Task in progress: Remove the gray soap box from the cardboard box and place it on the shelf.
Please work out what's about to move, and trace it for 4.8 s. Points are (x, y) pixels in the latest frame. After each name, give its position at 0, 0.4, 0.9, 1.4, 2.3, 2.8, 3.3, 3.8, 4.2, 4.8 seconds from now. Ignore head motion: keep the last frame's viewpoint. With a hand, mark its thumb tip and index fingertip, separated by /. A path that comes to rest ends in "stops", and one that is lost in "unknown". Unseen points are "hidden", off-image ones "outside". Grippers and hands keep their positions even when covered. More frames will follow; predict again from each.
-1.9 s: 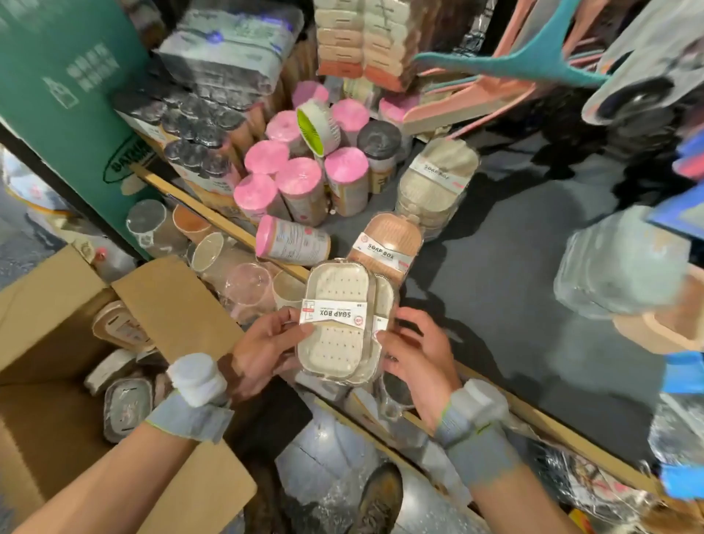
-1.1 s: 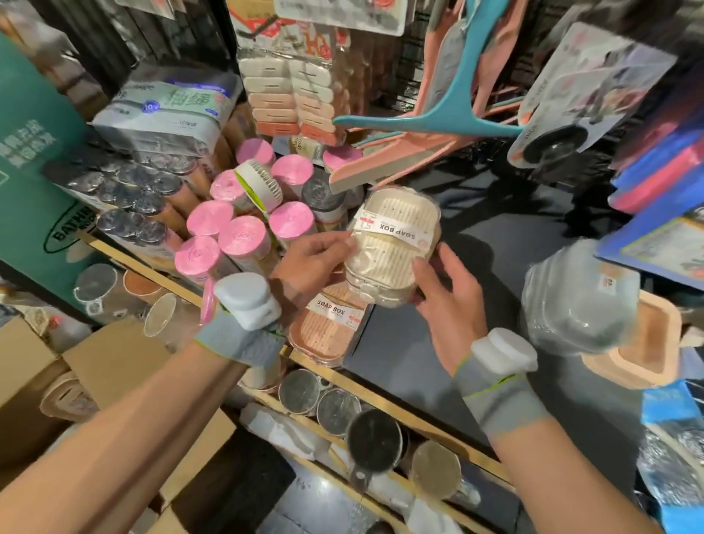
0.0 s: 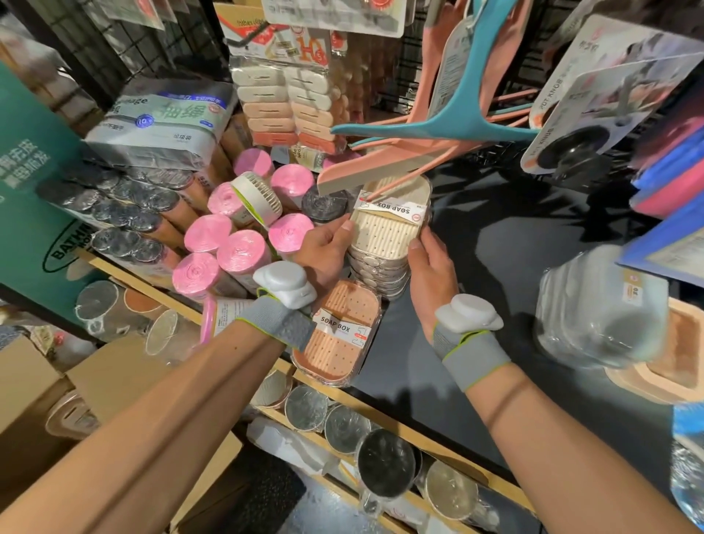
left hand: (351, 218)/(363, 215) (350, 213)/(366, 232) (347, 220)/(363, 232) (271, 279)/(278, 274) outside outside outside outside outside outside/(90, 519)
right hand: (413, 240)/(415, 218) (409, 242)/(413, 217) (404, 240)/(413, 224) (381, 302)/(368, 293) (46, 478)/(16, 483) (82, 504)/(78, 502) (121, 516)/(114, 512) (131, 515)/(116, 515) (136, 521)/(127, 521) outside/(139, 502)

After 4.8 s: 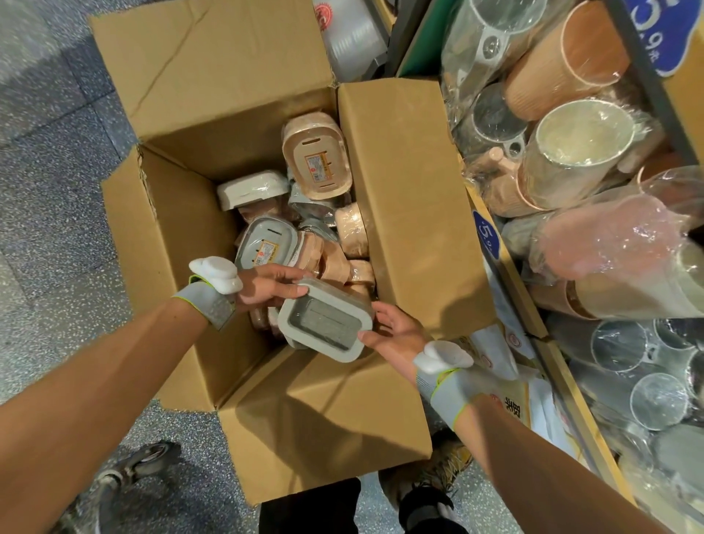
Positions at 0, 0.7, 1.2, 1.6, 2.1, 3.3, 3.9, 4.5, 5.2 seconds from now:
gray soap box: (324, 320) (341, 327) (346, 320) (347, 319) (347, 319) (405, 329) outside hidden hidden
gray soap box: (303, 316) (303, 316) (301, 317) (301, 318) (301, 318) (312, 320) (463, 441) hidden hidden
left hand: (312, 295)/(324, 286) (294, 283)/(298, 279) (286, 305)/(288, 281) (289, 317)/(290, 293) (290, 320)/(287, 294) (302, 322)/(279, 282) (458, 455)/(387, 370) unknown
right hand: (357, 332)/(370, 301) (347, 339)/(364, 314) (343, 334)/(376, 310) (345, 330)/(376, 305) (348, 330)/(375, 307) (413, 345)/(432, 321) outside unknown

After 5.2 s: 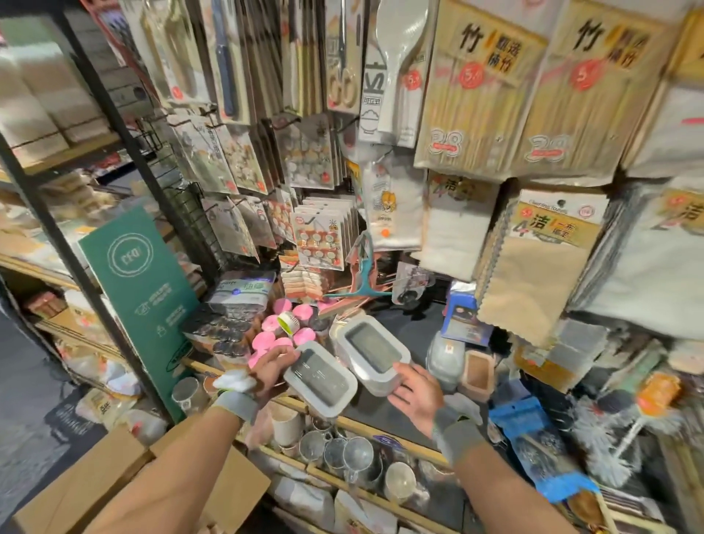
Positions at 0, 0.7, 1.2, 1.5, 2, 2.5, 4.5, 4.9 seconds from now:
gray soap box: (372, 352) (373, 352) (349, 334) (338, 324) (326, 319) (319, 332) (478, 420) (477, 425)
gray soap box: (320, 379) (336, 375) (328, 360) (321, 351) (312, 344) (307, 364) hidden hidden
left hand: (300, 356)/(297, 360) (326, 331)/(321, 345) (317, 318)/(319, 322) (308, 303)/(318, 312) (314, 296)/(314, 305) (309, 308)/(311, 312) (476, 401)/(468, 402) (471, 414)/(469, 411)
right hand: (392, 366)/(394, 364) (394, 369)/(395, 365) (367, 340)/(366, 337) (356, 333)/(358, 332) (337, 326)/(349, 322) (344, 329)/(336, 331) (476, 420)/(473, 423) (484, 410)/(480, 418)

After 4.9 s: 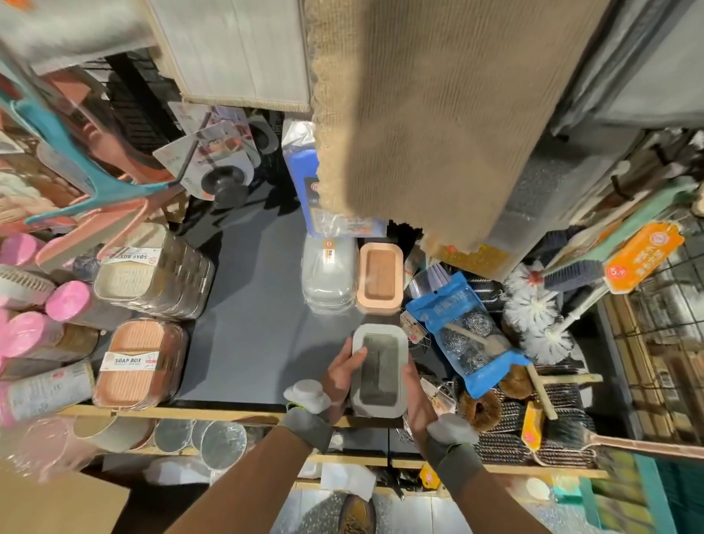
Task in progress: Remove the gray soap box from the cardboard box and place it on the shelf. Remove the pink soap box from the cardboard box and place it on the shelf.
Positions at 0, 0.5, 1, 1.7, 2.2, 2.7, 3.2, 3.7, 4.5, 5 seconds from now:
left hand: (371, 352)/(372, 339) (372, 353)/(368, 339) (368, 353)/(371, 339) (307, 353)/(314, 348) (156, 417)/(159, 415) outside outside outside outside outside
right hand: (387, 349)/(387, 345) (396, 356)/(384, 349) (391, 360)/(386, 348) (405, 350)/(406, 330) (191, 392)/(171, 394) outside outside outside outside outside

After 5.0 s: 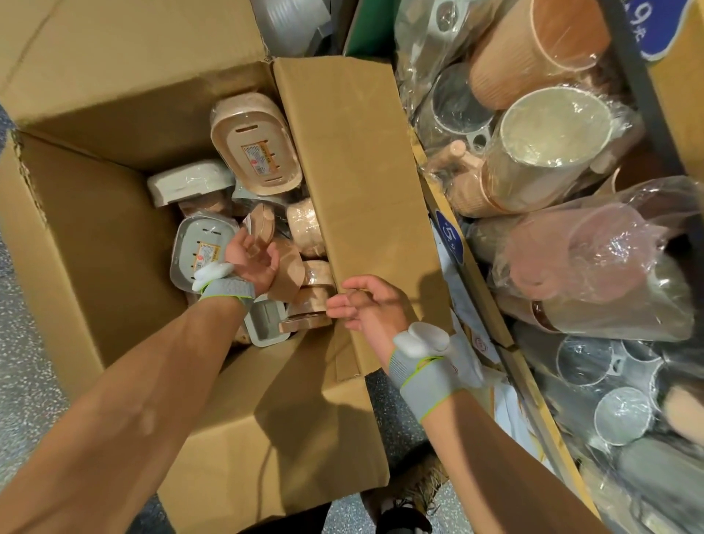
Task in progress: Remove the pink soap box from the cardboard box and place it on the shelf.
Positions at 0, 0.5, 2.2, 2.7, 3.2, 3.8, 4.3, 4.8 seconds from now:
pink soap box: (260, 229) (256, 267) (305, 318) (303, 320) (302, 315) (360, 368) outside hidden
pink soap box: hidden hidden hidden hidden (252, 289) (260, 316) outside hidden
left hand: (244, 228)/(256, 235) (272, 283)/(270, 282) unknown
right hand: (349, 295)/(341, 284) (349, 297)/(336, 289) (310, 333)/(322, 334) (315, 331)/(320, 335) (312, 326)/(314, 329) (380, 400)/(380, 399) outside unknown

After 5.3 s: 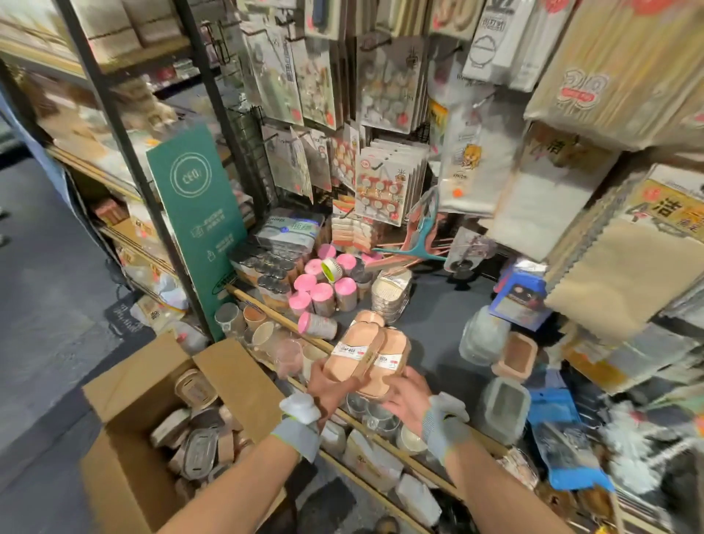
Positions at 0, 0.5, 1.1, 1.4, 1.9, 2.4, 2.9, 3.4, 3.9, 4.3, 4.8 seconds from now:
pink soap box: (386, 362) (423, 355) (439, 351) (437, 364) hidden hidden hidden hidden hidden hidden hidden
pink soap box: (353, 351) (392, 349) (415, 345) (417, 352) (398, 349) (369, 337) (366, 329) stops
left hand: (370, 379)/(335, 364) (400, 386)/(368, 350) (432, 381)/(391, 344) (394, 356)/(397, 354) (380, 353)/(383, 350) (354, 343)/(356, 340) (346, 333)/(355, 328) (347, 335)/(353, 319) (346, 334)/(352, 324) stops
right hand: (381, 383)/(381, 371) (409, 363)/(406, 360) (422, 350)/(424, 348) (429, 355)/(424, 349) (412, 349)/(413, 344) (370, 352)/(376, 342) (373, 339)/(381, 331) (370, 340)/(377, 334) (373, 336)/(373, 332) (373, 334)/(372, 326) (371, 337)/(371, 332)

